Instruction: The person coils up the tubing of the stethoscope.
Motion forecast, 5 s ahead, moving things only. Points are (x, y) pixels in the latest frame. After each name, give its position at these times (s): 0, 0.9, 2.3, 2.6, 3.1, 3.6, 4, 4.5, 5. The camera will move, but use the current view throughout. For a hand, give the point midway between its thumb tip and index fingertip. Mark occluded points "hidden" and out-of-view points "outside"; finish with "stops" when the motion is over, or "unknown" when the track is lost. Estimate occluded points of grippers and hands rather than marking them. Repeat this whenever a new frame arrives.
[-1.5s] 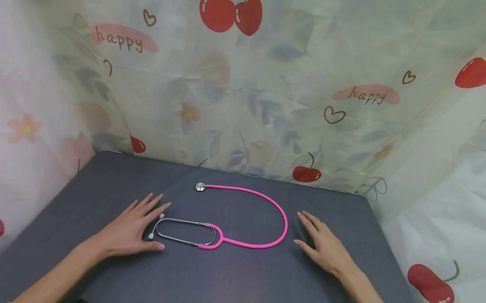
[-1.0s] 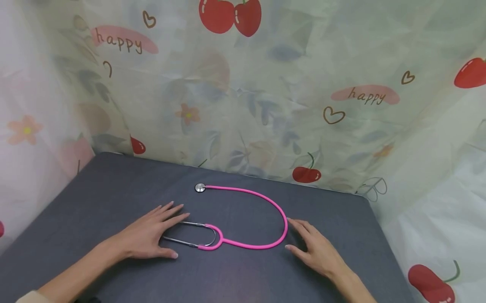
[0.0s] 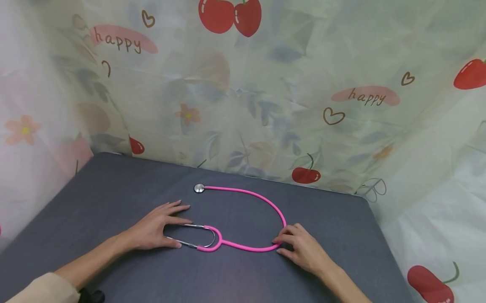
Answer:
pink stethoscope: (222, 242) (220, 231) (232, 233) (236, 235) (240, 236) (242, 232) (240, 230) (235, 228) (235, 230)
left hand: (190, 232) (187, 222) (201, 223) (205, 225) (210, 229) (213, 230) (215, 229) (217, 225) (218, 226)
right hand: (273, 244) (274, 232) (270, 205) (264, 203) (254, 199) (243, 201) (238, 203) (228, 209) (224, 212)

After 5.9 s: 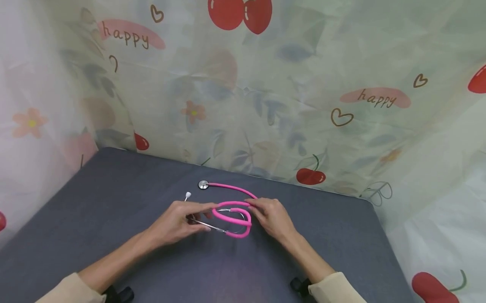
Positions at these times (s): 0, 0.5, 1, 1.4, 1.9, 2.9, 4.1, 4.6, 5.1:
pink stethoscope: (231, 219) (225, 205) (223, 197) (223, 202) (223, 207) (218, 217) (225, 226) (225, 225) (226, 230)
left hand: (215, 216) (210, 206) (207, 200) (209, 199) (211, 203) (210, 211) (217, 220) (218, 221) (220, 227)
right hand: (248, 203) (246, 206) (239, 216) (231, 222) (231, 227) (233, 218) (230, 195) (226, 193) (221, 197)

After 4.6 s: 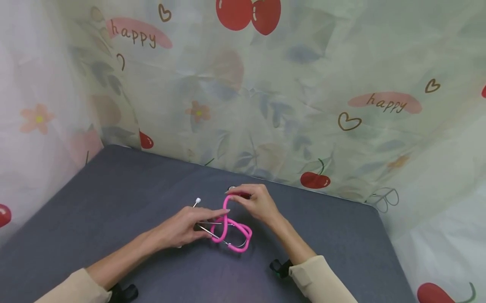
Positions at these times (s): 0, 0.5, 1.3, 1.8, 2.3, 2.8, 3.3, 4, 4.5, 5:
pink stethoscope: (227, 226) (228, 232) (229, 238) (231, 238) (228, 226) (230, 214) (229, 207) (224, 192) (218, 182) (221, 194)
left hand: (221, 223) (223, 228) (225, 234) (225, 240) (221, 226) (220, 216) (217, 207) (213, 192) (206, 184) (213, 193)
right hand: (229, 195) (225, 198) (243, 191) (238, 188) (245, 188) (248, 188) (250, 196) (244, 211) (248, 211) (241, 221)

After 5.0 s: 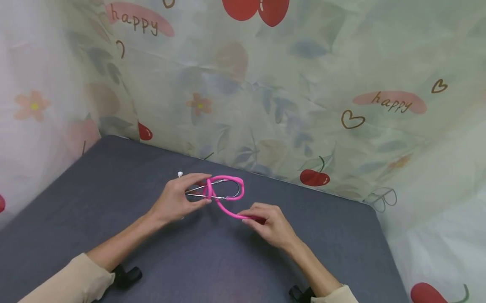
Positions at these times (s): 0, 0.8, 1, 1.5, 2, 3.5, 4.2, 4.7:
pink stethoscope: (221, 189) (223, 205) (223, 205) (225, 210) (226, 213) (230, 223) (228, 214) (226, 206)
left hand: (213, 189) (217, 203) (219, 205) (223, 209) (224, 211) (228, 220) (223, 213) (220, 206)
right hand: (241, 216) (235, 210) (233, 209) (230, 207) (230, 202) (236, 199) (237, 198) (242, 198)

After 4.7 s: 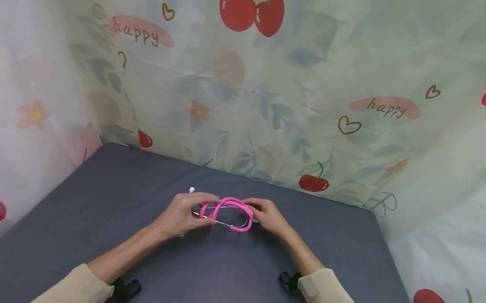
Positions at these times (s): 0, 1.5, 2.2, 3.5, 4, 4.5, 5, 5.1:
pink stethoscope: (225, 211) (220, 193) (220, 198) (227, 205) (227, 206) (229, 209) stops
left hand: (219, 211) (212, 193) (215, 196) (221, 204) (222, 206) (225, 208) stops
right hand: (242, 203) (235, 217) (226, 224) (245, 203) (243, 201) stops

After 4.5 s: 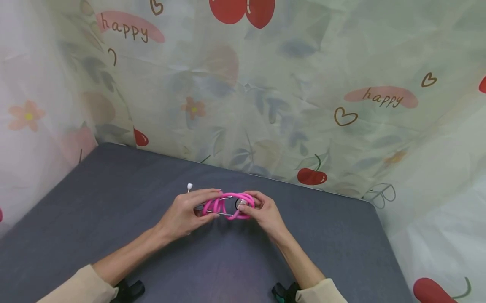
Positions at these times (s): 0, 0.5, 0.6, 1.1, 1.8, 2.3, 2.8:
pink stethoscope: (226, 205) (226, 207) (226, 207) (225, 208) (227, 210) (230, 212) (231, 215)
right hand: (240, 199) (238, 201) (238, 201) (239, 202) (242, 202) (249, 209) (250, 214)

